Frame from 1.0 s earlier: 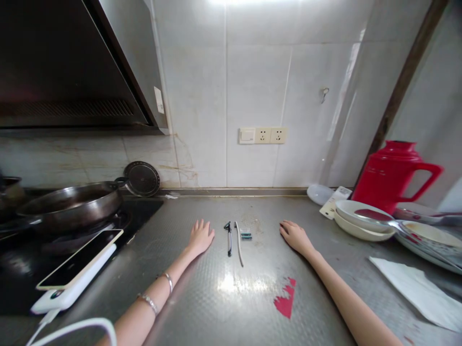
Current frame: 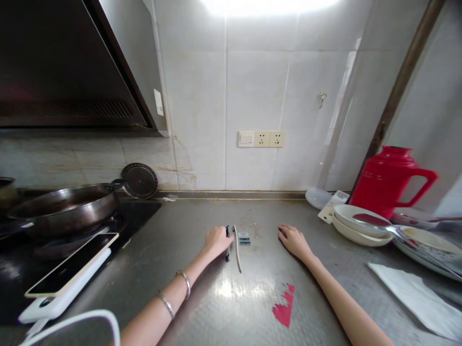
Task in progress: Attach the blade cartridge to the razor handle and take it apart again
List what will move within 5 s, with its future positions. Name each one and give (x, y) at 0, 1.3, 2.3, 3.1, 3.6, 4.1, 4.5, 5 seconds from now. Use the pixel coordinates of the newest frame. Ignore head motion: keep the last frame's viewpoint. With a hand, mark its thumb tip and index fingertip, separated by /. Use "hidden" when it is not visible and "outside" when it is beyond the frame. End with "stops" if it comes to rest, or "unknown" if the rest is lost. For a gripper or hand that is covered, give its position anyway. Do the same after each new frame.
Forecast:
black and silver razor handle: (228, 242) (214, 231) (217, 235) (216, 239) (216, 233) (217, 227) (220, 230) (225, 226)
left hand: (231, 237)/(226, 239) (219, 220)/(219, 226) (218, 222)/(220, 232) (220, 229)/(220, 235) unknown
right hand: (281, 233)/(278, 229) (281, 233)/(278, 229) (281, 233)/(279, 229) (281, 233)/(278, 229) (281, 233)/(279, 229) (281, 232)/(278, 229) (277, 229)/(275, 227) (233, 247)/(242, 253)

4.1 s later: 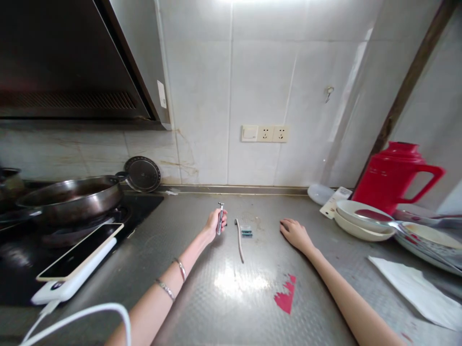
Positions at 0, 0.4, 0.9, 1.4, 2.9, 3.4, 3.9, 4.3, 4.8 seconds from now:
black and silver razor handle: (219, 219) (223, 223) (227, 218) (228, 214) (230, 217) stops
white toothbrush: (240, 240) (240, 240) (240, 240) (248, 210) stops
left hand: (222, 210)/(226, 214) (229, 213)/(229, 217) (233, 216)/(234, 219) (229, 212)/(233, 214) (232, 216)/(237, 217) stops
right hand: (282, 226)/(280, 223) (279, 222)/(277, 220) (236, 239)/(244, 245) (254, 219)/(252, 227) (258, 212)/(251, 211) stops

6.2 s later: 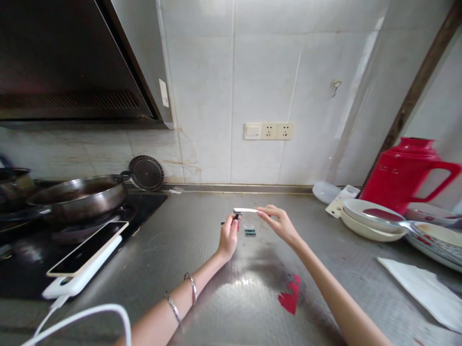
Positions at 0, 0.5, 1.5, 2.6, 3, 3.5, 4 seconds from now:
white toothbrush: (250, 210) (252, 211) (252, 224) (245, 234) (246, 232) (241, 235) (245, 232)
right hand: (260, 213)/(253, 211) (261, 212)/(255, 213) (255, 235)/(250, 232) (243, 245)/(242, 245) (244, 243)/(243, 242) (241, 248)/(239, 248) (240, 246)/(239, 246)

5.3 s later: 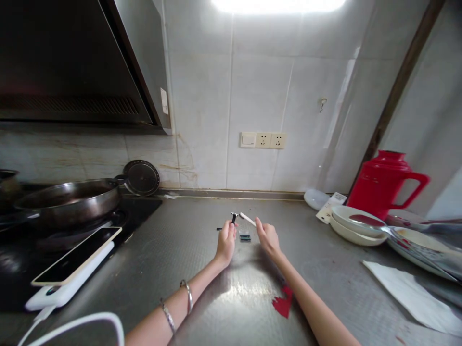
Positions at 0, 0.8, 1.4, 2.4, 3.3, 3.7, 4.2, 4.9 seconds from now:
white toothbrush: (253, 223) (252, 223) (264, 218) (257, 224) (257, 228) (255, 229) (250, 229) (275, 208)
left hand: (234, 223)/(238, 228) (239, 221)/(243, 228) (240, 225)/(241, 226) (236, 229)/(243, 227) (239, 231)/(245, 230) (238, 231)/(244, 230) (238, 231)/(244, 229) (234, 221)/(234, 223)
right hand: (256, 219)/(260, 237) (259, 219)/(263, 236) (272, 212)/(279, 227) (263, 214)/(271, 226) (264, 215)/(271, 226) (263, 215)/(270, 227) (261, 215)/(267, 226) (282, 208)/(284, 220)

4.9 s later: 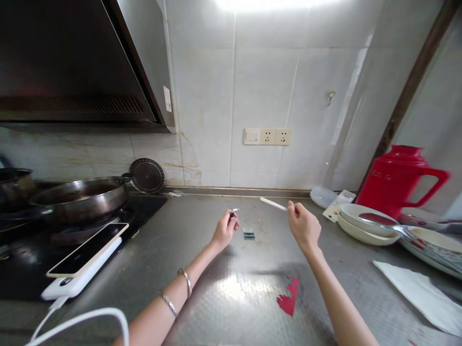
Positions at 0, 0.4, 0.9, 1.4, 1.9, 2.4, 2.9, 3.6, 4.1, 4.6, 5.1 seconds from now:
white toothbrush: (279, 206) (249, 212) (241, 217) (237, 221) (234, 229) (238, 231) (249, 217) (242, 212) (251, 216) (257, 215) (254, 213)
right hand: (287, 206)/(289, 217) (251, 218)/(248, 226) (238, 229)/(237, 236) (237, 230)/(236, 240) (234, 235)/(232, 244) (239, 239)/(236, 247) (247, 228)/(246, 235) (247, 212)/(253, 222) (254, 215)/(259, 225) (259, 215)/(264, 225) (256, 213)/(260, 223)

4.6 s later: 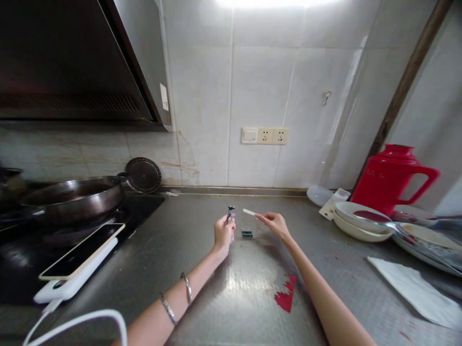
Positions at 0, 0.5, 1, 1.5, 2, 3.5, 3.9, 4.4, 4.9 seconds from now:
white toothbrush: (255, 214) (252, 212) (254, 209) (264, 206) (265, 210) (241, 251) stops
right hand: (257, 214)/(262, 224) (255, 212)/(259, 222) (257, 211)/(260, 219) (266, 209)/(263, 210) (263, 207)/(258, 213) (251, 226)/(252, 232) (250, 228)/(247, 230) (248, 231)/(247, 234) (247, 230)/(247, 235)

